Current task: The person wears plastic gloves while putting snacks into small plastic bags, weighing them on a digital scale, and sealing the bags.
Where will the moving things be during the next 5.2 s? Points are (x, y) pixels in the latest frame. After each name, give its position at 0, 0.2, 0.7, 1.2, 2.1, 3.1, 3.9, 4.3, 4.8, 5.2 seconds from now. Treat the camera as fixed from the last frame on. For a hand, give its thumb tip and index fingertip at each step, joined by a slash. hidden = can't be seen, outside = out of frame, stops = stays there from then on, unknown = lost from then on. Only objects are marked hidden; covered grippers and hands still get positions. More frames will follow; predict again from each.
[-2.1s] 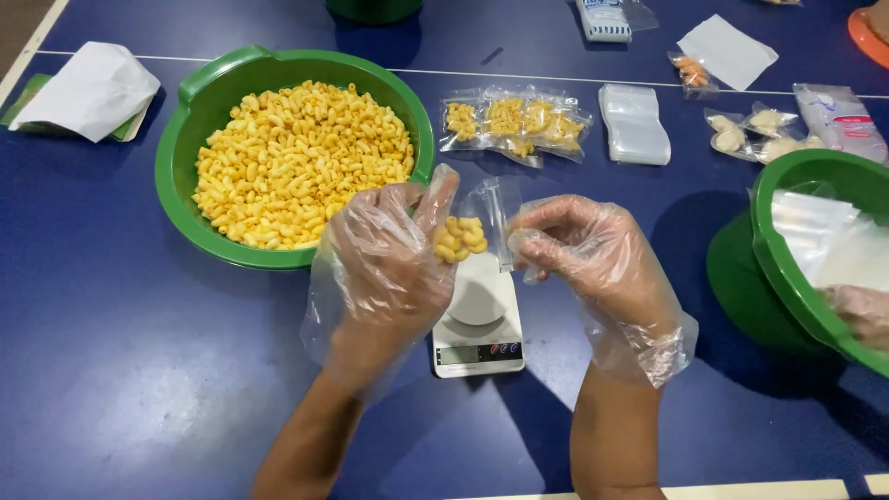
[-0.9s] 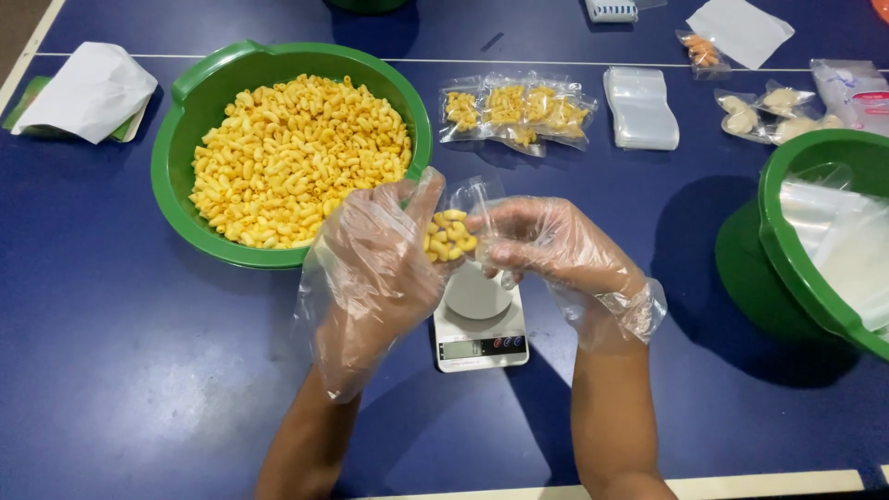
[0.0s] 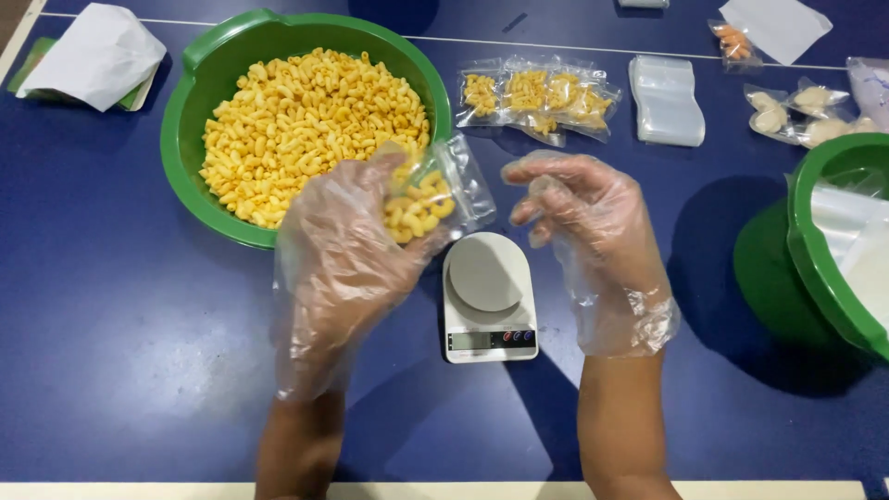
small clear zip bag of yellow macaroni snacks: (425, 203) (287, 176) (251, 114) (270, 114) (265, 136) (261, 138) (315, 129) (337, 125) (314, 142) (307, 140)
left hand: (453, 221)/(391, 148) (322, 190)/(253, 136) (280, 132)/(213, 87) (300, 137)/(235, 91) (289, 161)/(254, 102) (282, 159)/(245, 115) (343, 153)/(286, 96) (356, 152)/(296, 94) (346, 183)/(299, 113) (340, 153)/(302, 116)
right hand: (533, 191)/(521, 176) (517, 187)/(516, 174) (326, 211)/(349, 202) (325, 192)/(326, 194) (293, 89)/(294, 87) (311, 117)/(302, 122) (315, 104)/(334, 106) (353, 120)/(328, 119) (346, 133)/(325, 136) (367, 146)/(344, 159)

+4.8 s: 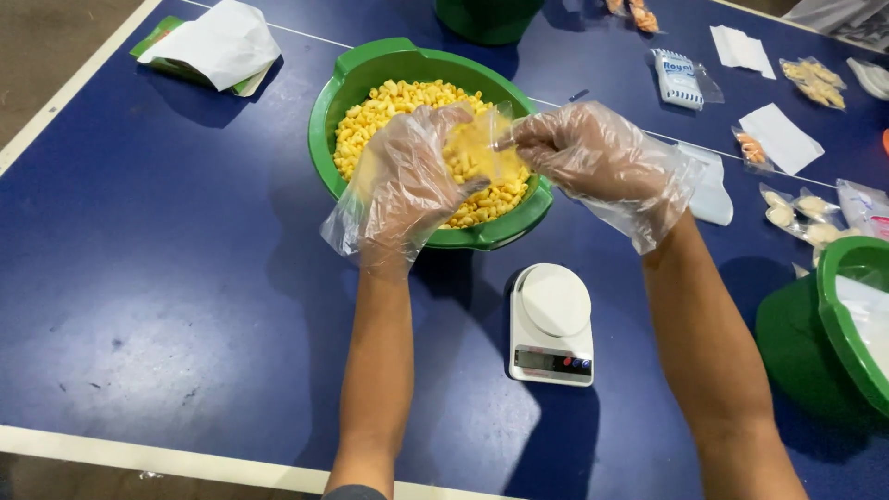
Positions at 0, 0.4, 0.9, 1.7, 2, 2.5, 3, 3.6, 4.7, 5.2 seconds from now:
small clear zip bag of yellow macaroni snacks: (478, 150) (478, 147) (477, 147) (393, 121) (401, 122) (409, 124) (445, 135) (450, 138) (460, 140) (454, 183)
left hand: (489, 190)/(452, 126) (517, 162)/(481, 127) (504, 169)/(471, 121) (429, 131)/(419, 95) (435, 129)/(415, 90) (445, 134)/(421, 100) (476, 150)/(441, 111) (490, 159)/(450, 120) (498, 159)/(456, 125) (431, 140)/(505, 127)
right hand: (527, 146)/(500, 146) (526, 161)/(495, 170) (518, 142)/(518, 135) (455, 172)/(455, 167) (459, 189)/(460, 203) (432, 196)/(440, 206) (466, 83)/(472, 84) (463, 125)/(469, 119) (472, 107)/(470, 102) (512, 91)/(523, 85)

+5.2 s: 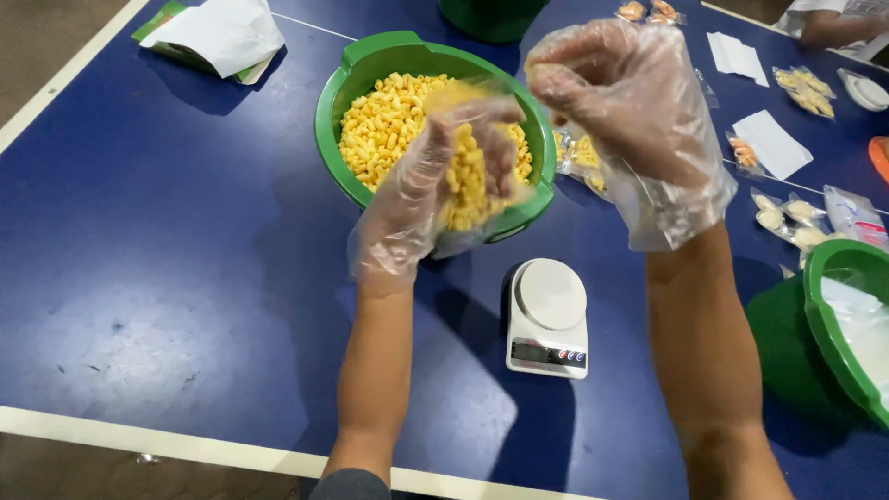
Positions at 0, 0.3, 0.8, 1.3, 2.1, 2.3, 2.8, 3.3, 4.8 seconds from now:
small clear zip bag of yellow macaroni snacks: (465, 169) (520, 276) (561, 326) (570, 311) (600, 222) (592, 220) (595, 228) (588, 231) (604, 241)
left hand: (447, 125)/(515, 117) (539, 195)/(592, 216) (629, 274)/(610, 334) (627, 266)/(614, 326) (557, 192)/(604, 215) (582, 215)/(571, 209) (603, 248)/(578, 219) (601, 250)/(581, 215) (592, 251)/(581, 243)
right hand: (524, 81)/(534, 76) (572, 232)/(585, 213) (614, 316)/(616, 292) (640, 297)/(634, 282) (634, 214)/(640, 223) (634, 223)/(631, 235) (630, 243)/(621, 237) (614, 255)/(606, 245) (630, 228)/(642, 234)

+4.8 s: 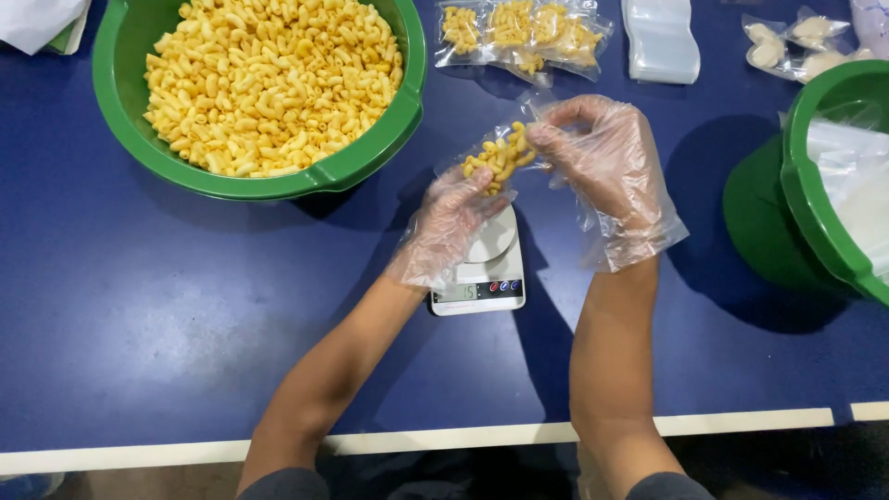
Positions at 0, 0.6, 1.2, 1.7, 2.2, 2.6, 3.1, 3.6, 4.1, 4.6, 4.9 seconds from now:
small clear zip bag of yellow macaroni snacks: (500, 156) (494, 153) (515, 160) (512, 173) (479, 201) (472, 217) (482, 206) (482, 206) (481, 212) (522, 155) (530, 231)
left hand: (493, 170)/(488, 160) (492, 173)/(483, 157) (498, 168)/(491, 163) (516, 198)/(506, 185) (459, 222)/(449, 198) (432, 233)/(408, 190) (445, 284)/(387, 101) (395, 123)/(368, 85) (474, 285)/(471, 176) (487, 238)/(454, 160) (495, 232)/(465, 167)
right hand: (515, 135)/(539, 137) (510, 143)/(524, 151) (540, 125)/(556, 129) (540, 135)/(552, 148) (522, 180)/(524, 185) (511, 198)/(521, 194) (731, 221)/(753, 61) (691, 226)/(664, 79) (509, 191)/(529, 180) (534, 140)/(549, 145) (525, 167)/(535, 172)

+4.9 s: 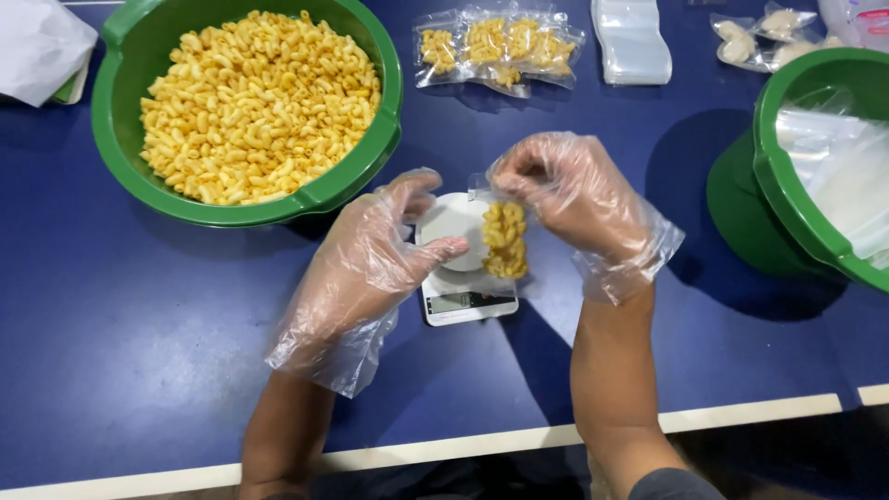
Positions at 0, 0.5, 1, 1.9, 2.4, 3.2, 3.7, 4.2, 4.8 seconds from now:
small clear zip bag of yellow macaroni snacks: (504, 239) (483, 259) (471, 267) (453, 286) (473, 304) (472, 348) (465, 395) (465, 374) (446, 349)
left hand: (464, 242)/(434, 183) (457, 220)/(457, 229) (460, 228)/(456, 233) (428, 238)/(438, 251) (465, 243)/(471, 270) (458, 325)/(459, 318) (454, 370)/(438, 360) (476, 340)/(436, 343) (435, 329)/(422, 326)
right hand: (491, 179)/(502, 183) (467, 192)/(486, 205) (486, 215)/(498, 229) (480, 232)/(484, 233) (469, 253)/(476, 248) (484, 313)/(489, 319) (481, 357)/(511, 357) (480, 346)/(483, 331) (461, 326)/(468, 332)

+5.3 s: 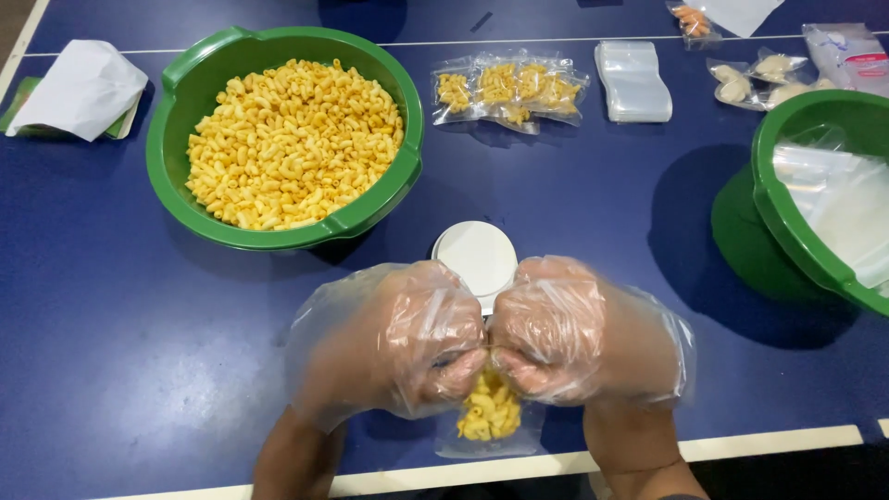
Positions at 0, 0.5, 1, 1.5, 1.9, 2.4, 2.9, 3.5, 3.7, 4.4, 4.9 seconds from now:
small clear zip bag of yellow macaroni snacks: (489, 403) (481, 385) (478, 373) (485, 377) (479, 393) (475, 410) (473, 383) (450, 382) (456, 385) (492, 331) (465, 264)
left hand: (483, 350)/(458, 348) (470, 324)/(451, 328) (462, 317)/(446, 329) (470, 324)/(448, 326) (464, 346)/(441, 343) (475, 360)/(444, 361) (470, 338)/(438, 349) (456, 325)/(425, 339) (464, 327)/(424, 343) (445, 278)/(421, 305) (487, 283)/(483, 262)
right hand: (497, 352)/(524, 353) (490, 324)/(500, 332) (481, 314)/(499, 328) (480, 315)/(499, 324) (495, 338)/(504, 343) (487, 355)/(515, 358) (492, 338)/(505, 346) (500, 333)/(502, 331) (482, 329)/(500, 340) (526, 255)/(550, 275) (513, 221)/(516, 245)

